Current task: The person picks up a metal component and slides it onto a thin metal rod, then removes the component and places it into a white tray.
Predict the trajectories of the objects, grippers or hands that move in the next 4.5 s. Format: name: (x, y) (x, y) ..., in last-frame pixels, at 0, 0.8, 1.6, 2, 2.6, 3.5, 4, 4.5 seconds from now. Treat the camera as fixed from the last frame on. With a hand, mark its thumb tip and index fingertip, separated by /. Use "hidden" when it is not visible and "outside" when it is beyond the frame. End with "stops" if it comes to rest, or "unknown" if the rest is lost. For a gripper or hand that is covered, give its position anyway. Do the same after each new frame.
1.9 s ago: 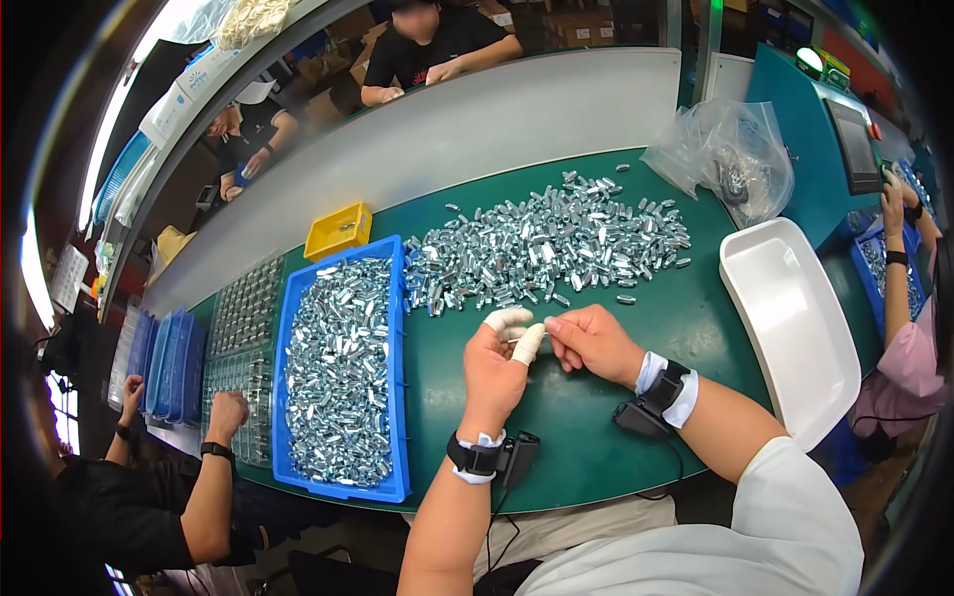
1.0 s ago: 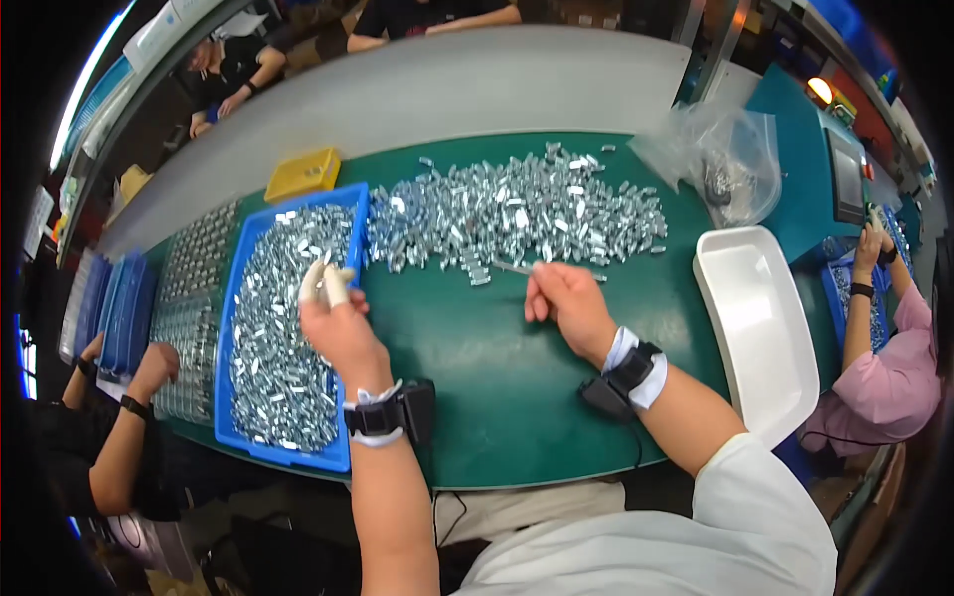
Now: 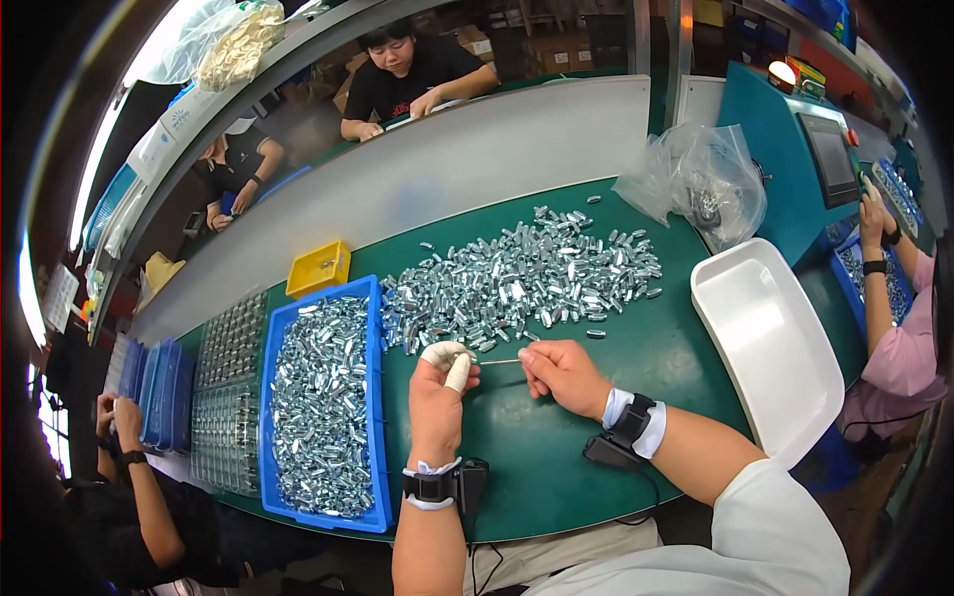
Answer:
thin metal rod: (504, 362) (506, 381) (515, 373) (522, 342) (516, 348) (509, 367) (509, 366) (509, 379)
small silver metal component: (467, 364) (492, 390) (499, 378) hidden hidden hidden hidden hidden
small silver metal component: hidden hidden hidden hidden hidden (473, 368) (480, 371) (487, 384)
left hand: (464, 358)/(461, 349) (499, 385)/(498, 392) (499, 373)/(500, 376) (405, 356)/(393, 345) (482, 356)/(476, 341) (470, 370)/(468, 355) (480, 378)/(492, 365) (494, 383)/(493, 371)
right hand: (524, 355)/(536, 382) (508, 379)/(519, 400) (525, 361)/(536, 392) (537, 333)/(541, 366) (536, 341)/(537, 374) (528, 356)/(533, 386) (526, 358)/(532, 387) (518, 373)/(530, 398)

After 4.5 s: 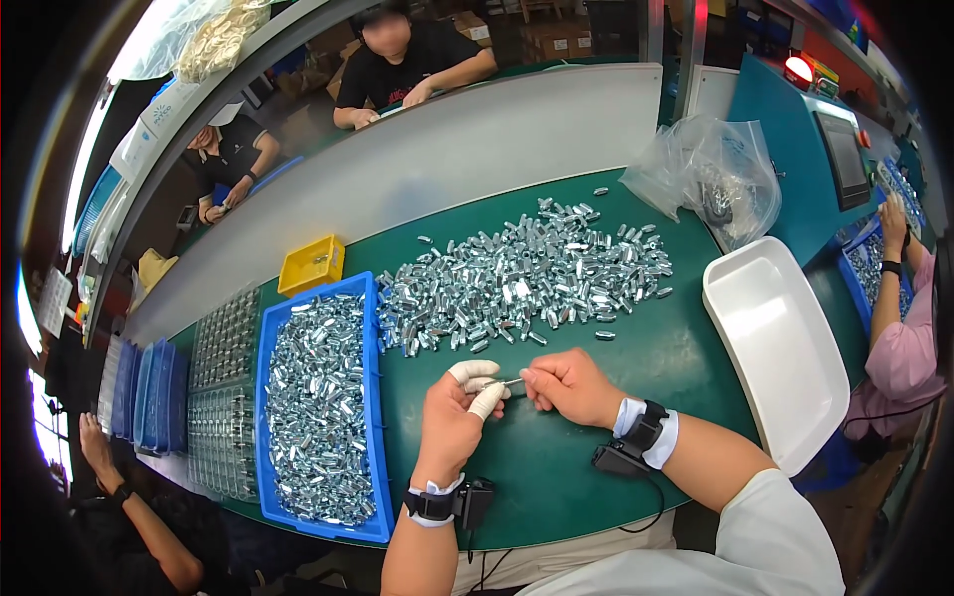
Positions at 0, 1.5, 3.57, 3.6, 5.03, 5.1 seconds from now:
thin metal rod: (514, 381) (518, 334) (512, 382) stops
left hand: (498, 386)/(497, 374) (424, 349)/(409, 336) (514, 385)/(511, 382) (513, 384)/(512, 383) (495, 380)/(494, 374) (497, 382)/(496, 375)
right hand: (524, 375)/(535, 401) (539, 334)/(536, 361) (522, 373)/(535, 405) (522, 374)/(535, 405) (531, 366)/(538, 395) (526, 370)/(536, 397)

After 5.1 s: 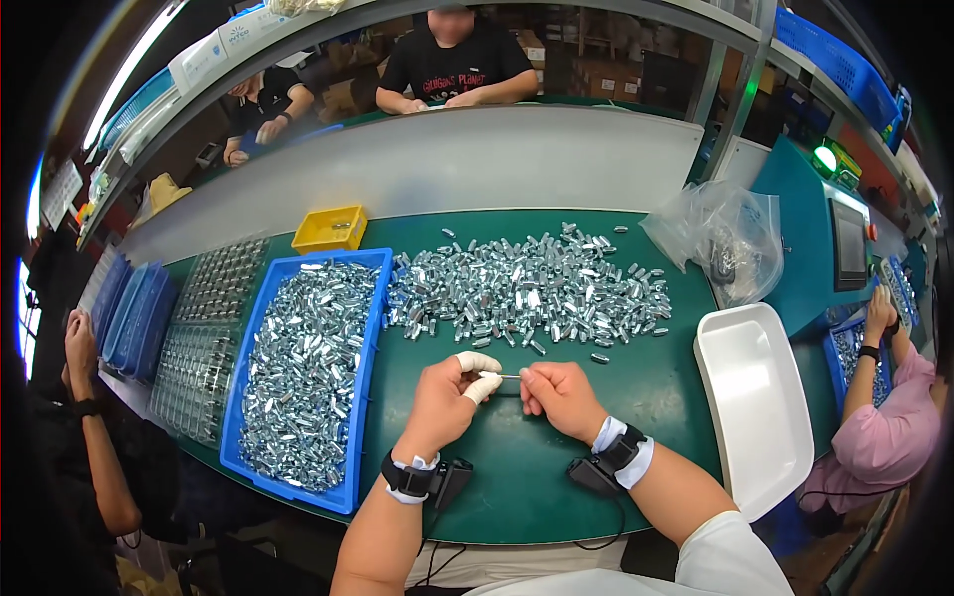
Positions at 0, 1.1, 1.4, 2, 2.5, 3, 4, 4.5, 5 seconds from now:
thin metal rod: (510, 377) (523, 359) (521, 359) (511, 363) (517, 362) (518, 368) (525, 369) (521, 371) (526, 351)
small silver metal component: hidden hidden hidden hidden (474, 351) (495, 366) (503, 376) (505, 370) hidden
left hand: (495, 378)/(496, 371) (388, 332)/(388, 325) (483, 353)/(466, 331) (484, 349)/(479, 339) (461, 345)/(468, 333) (493, 363)/(495, 357) (528, 375)/(522, 373) (508, 365)/(503, 376) (430, 324)/(407, 307)
right hand: (525, 373)/(527, 401) (545, 355)/(541, 386) (543, 355)/(538, 385) (535, 361)/(530, 390) (539, 357)/(534, 388) (535, 368)/(531, 393) (541, 362)/(543, 396) (536, 364)/(536, 396) (549, 349)/(542, 379)

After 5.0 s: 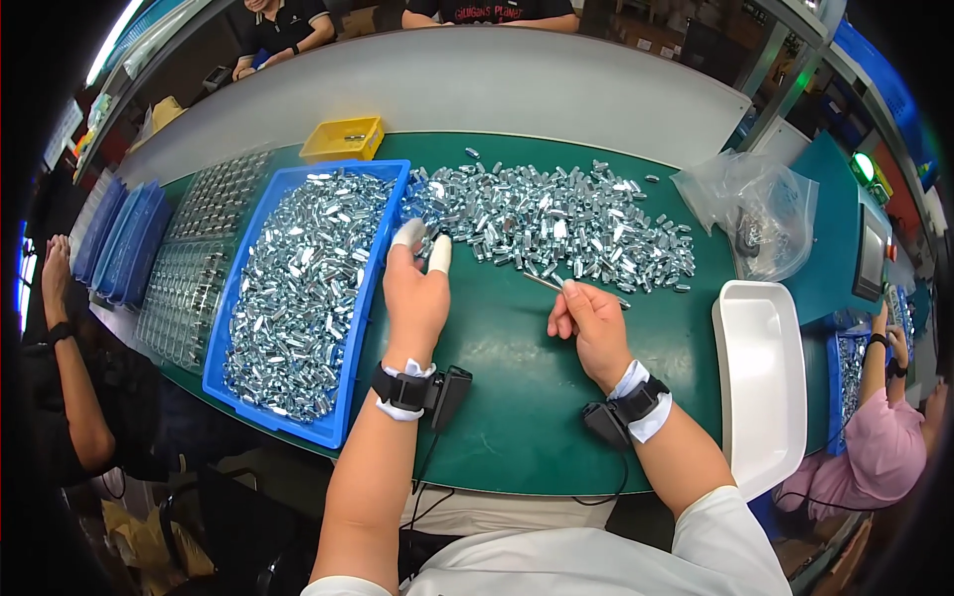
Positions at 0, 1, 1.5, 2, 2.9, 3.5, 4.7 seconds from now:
thin metal rod: (546, 283) (550, 275) (548, 277) (531, 302) (540, 319) (535, 301) (527, 313)
small silver metal component: hidden hidden hidden (502, 290) (508, 324) (505, 293) (498, 312)
left hand: (444, 242)/(420, 222) (479, 268)/(471, 237) (510, 297)/(510, 278) (507, 290)/(511, 276) (535, 325)/(527, 338) (507, 293)/(505, 301) (506, 319)/(508, 303)
right hand: (571, 284)/(559, 315) (574, 277)/(559, 307) (572, 278)/(557, 308) (556, 296)/(548, 329) (546, 311)/(546, 346) (563, 295)/(558, 334) (546, 309)/(545, 341)

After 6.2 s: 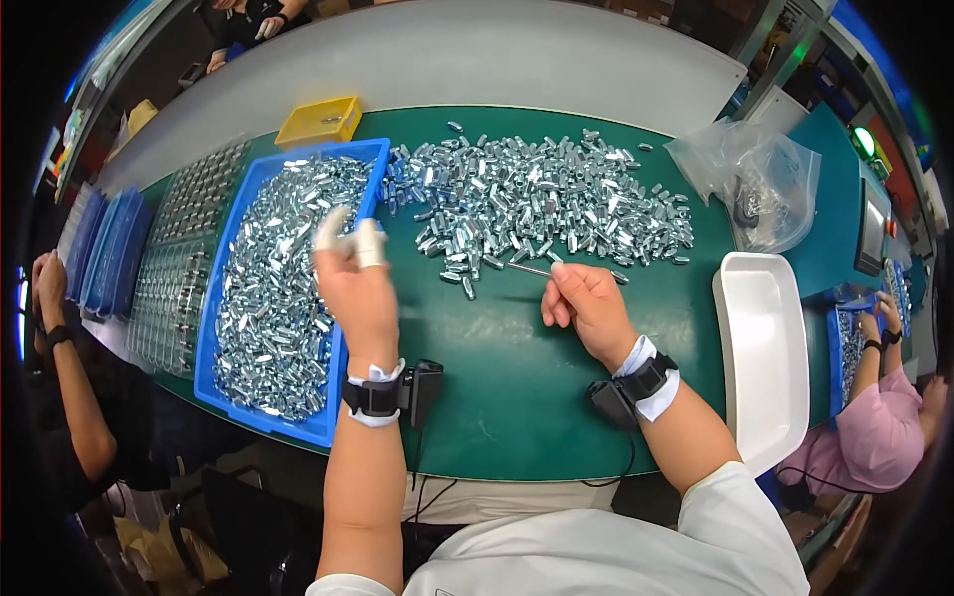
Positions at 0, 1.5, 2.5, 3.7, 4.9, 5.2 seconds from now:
thin metal rod: (534, 270) (530, 297) (554, 259) (538, 296) (539, 273) (534, 276)
left hand: (382, 228)/(374, 217) (523, 303)/(511, 316) (456, 269)/(448, 258) (530, 306)/(518, 315) (452, 264)/(445, 252) (461, 260)/(455, 248)
right hand: (558, 266)/(554, 303) (537, 289)/(538, 325) (577, 253)/(569, 292) (542, 291)/(546, 326) (563, 266)/(560, 305) (561, 265)/(559, 305)

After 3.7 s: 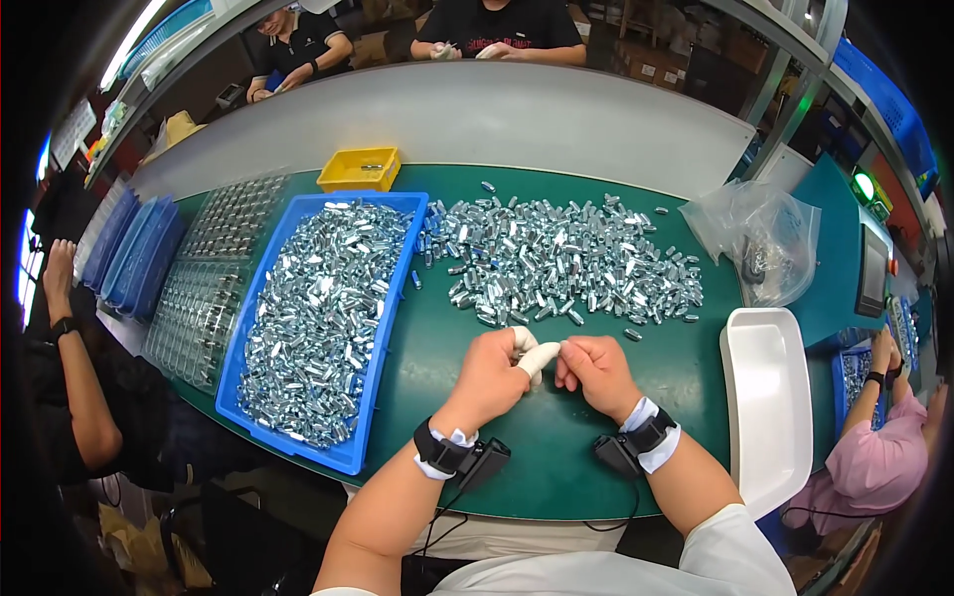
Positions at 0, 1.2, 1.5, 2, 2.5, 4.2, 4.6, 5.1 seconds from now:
thin metal rod: (559, 349) (561, 328) (557, 330) (552, 341) (562, 336) (553, 340) (560, 322) (552, 327)
small silver metal component: hidden hidden (492, 308) (519, 334) (534, 333) (531, 344) hidden hidden
left hand: (551, 357)/(540, 365) (481, 315)/(476, 303) (492, 312)/(487, 300) (525, 334)/(522, 320) (539, 330)/(535, 323) (553, 344)/(547, 347) (425, 279)/(422, 270) (483, 329)/(483, 321)
right hand: (564, 344)/(565, 377) (583, 322)/(579, 358) (582, 321)/(578, 358) (576, 332)/(573, 367) (578, 330)/(575, 363) (568, 340)/(563, 371) (581, 322)/(571, 353) (577, 326)/(566, 359)

